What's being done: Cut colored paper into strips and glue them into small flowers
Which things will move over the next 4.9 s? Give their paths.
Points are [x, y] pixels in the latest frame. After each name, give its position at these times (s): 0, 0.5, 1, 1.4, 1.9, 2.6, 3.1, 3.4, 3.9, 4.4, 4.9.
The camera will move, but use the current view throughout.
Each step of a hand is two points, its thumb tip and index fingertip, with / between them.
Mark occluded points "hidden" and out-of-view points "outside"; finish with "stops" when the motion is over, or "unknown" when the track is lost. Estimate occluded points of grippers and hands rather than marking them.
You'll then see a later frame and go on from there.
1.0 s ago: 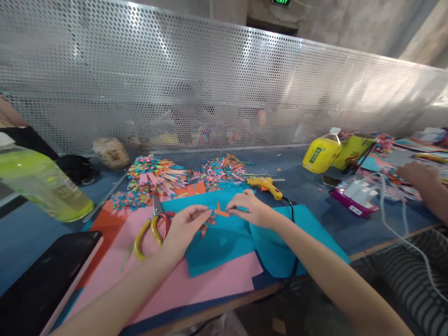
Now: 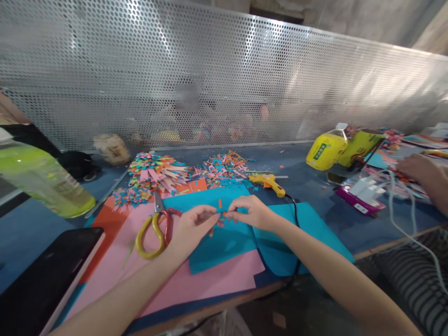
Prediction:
left hand: [222, 214]/[218, 213] [222, 218]/[218, 214] [225, 218]/[219, 215] [222, 217]/[217, 214] [223, 218]/[218, 216] [214, 213]/[213, 210] [208, 226]/[225, 226] [215, 224]/[219, 210] [220, 220]/[221, 209] [218, 216]/[218, 206] [217, 215]/[217, 208]

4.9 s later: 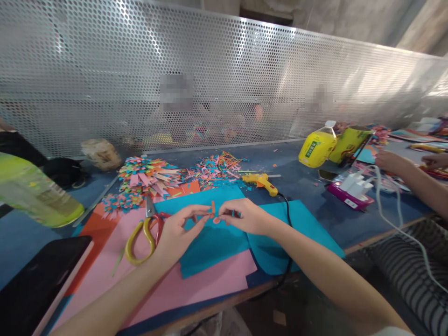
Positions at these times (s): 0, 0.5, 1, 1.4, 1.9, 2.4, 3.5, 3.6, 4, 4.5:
small rolled paper flower: [216, 220] [217, 221] [215, 224] [216, 225] [215, 226] [212, 226] [223, 207] stops
left hand: [207, 218]/[208, 210] [208, 217]/[209, 210] [211, 219]/[212, 211] [213, 223]/[213, 210] [211, 224]/[214, 212] [206, 211]/[204, 203] [205, 214]/[210, 211] [207, 218]/[214, 215] outside/[284, 307] [235, 279]/[251, 255]
right hand: [222, 218]/[219, 222] [223, 219]/[220, 223] [222, 221]/[220, 224] [221, 225]/[223, 226] [218, 228]/[221, 227] [219, 226]/[220, 226] [226, 207]/[228, 210] stops

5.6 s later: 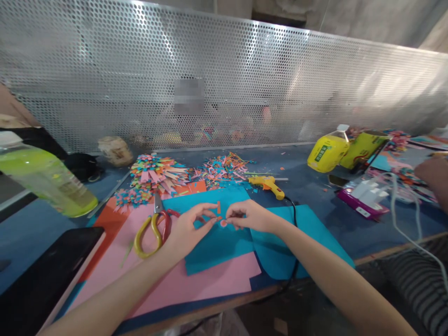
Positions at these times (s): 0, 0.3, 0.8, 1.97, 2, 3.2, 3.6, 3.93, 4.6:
yellow hot glue gun: [267, 183] [267, 183] [267, 183] [267, 183] [267, 183] [242, 170] [232, 179] stops
short orange paper strip: hidden hidden hidden [198, 236] [198, 236] [202, 208] stops
left hand: [218, 218]/[218, 208] [216, 220]/[219, 211] [218, 220]/[220, 209] [203, 228]/[213, 215] [203, 228]/[213, 216] [199, 207]/[196, 203] stops
right hand: [228, 222]/[227, 225] [228, 224]/[228, 227] [227, 226]/[226, 228] [234, 224]/[228, 225] [234, 224]/[229, 226] [247, 185]/[253, 169] [242, 192]/[243, 179] stops

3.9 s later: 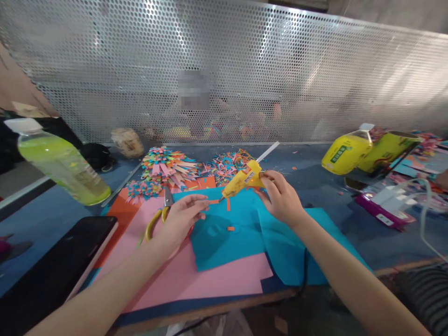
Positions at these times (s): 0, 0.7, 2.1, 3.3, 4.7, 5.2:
yellow hot glue gun: [245, 177] [245, 177] [276, 184] stops
small rolled paper flower: [230, 229] [230, 229] [237, 213] [234, 215] stops
short orange paper strip: [213, 202] [214, 202] [220, 207] [225, 213] stops
left hand: [209, 202]/[206, 199] [211, 202]/[208, 200] [216, 207]/[213, 201] [220, 210]/[219, 204] [223, 211]/[224, 203] [225, 215]/[224, 203]
right hand: [258, 190]/[257, 178] [257, 190]/[256, 177] [240, 213]/[233, 211] [238, 214]/[233, 205] stops

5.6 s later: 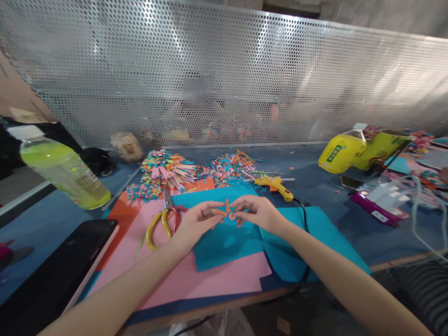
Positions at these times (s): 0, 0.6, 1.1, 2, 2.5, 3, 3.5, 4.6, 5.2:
yellow hot glue gun: [274, 184] [274, 184] [274, 184] [274, 184] [270, 182] [273, 170] [245, 177] [241, 181] [241, 181]
small rolled paper flower: [232, 216] [233, 212] [234, 216] [227, 214] [220, 208] [216, 206] stops
short orange paper strip: [225, 214] [223, 210] [233, 225] [227, 220] [222, 215] [217, 213] [216, 210] stops
left hand: [224, 216]/[223, 205] [216, 210]/[211, 196] [224, 213]/[225, 211] [220, 212]/[217, 206] [213, 207]/[211, 203] [209, 205]/[208, 201] stops
right hand: [235, 215]/[230, 207] [237, 211]/[234, 204] [241, 211]/[235, 212] [237, 211]/[234, 212] [265, 190]/[282, 186] [274, 177]/[285, 172] [254, 192]/[260, 175] [254, 193]/[253, 179] [256, 192]/[253, 181]

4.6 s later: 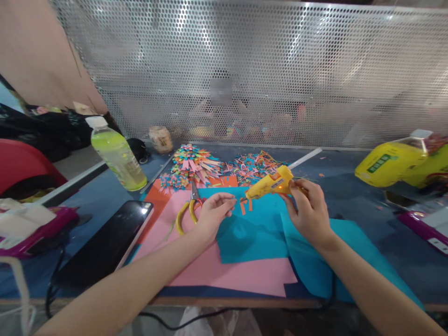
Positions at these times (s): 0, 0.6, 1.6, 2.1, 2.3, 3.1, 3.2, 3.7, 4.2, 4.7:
yellow hot glue gun: [274, 183] [274, 183] [295, 184] [299, 190] stops
small rolled paper flower: [242, 203] [241, 202] [249, 210] [257, 220] [258, 222] [261, 211] [261, 211] [260, 223] stops
short orange paper strip: [243, 209] [242, 208] [250, 217] [256, 229] [256, 231] hidden hidden hidden hidden hidden
left hand: [238, 200]/[234, 198] [237, 199]/[233, 197] [243, 206]/[239, 204] [253, 215]/[248, 212] [253, 217]/[248, 213] [246, 222]/[259, 209] [246, 220]/[257, 205] [252, 229]/[260, 219] stops
right hand: [284, 196]/[287, 182] [287, 196]/[287, 184] [293, 192]/[305, 188] [264, 216]/[256, 207] [265, 218]/[257, 212] [264, 213]/[262, 214] [265, 214]/[262, 215] [270, 224]/[262, 221] stops

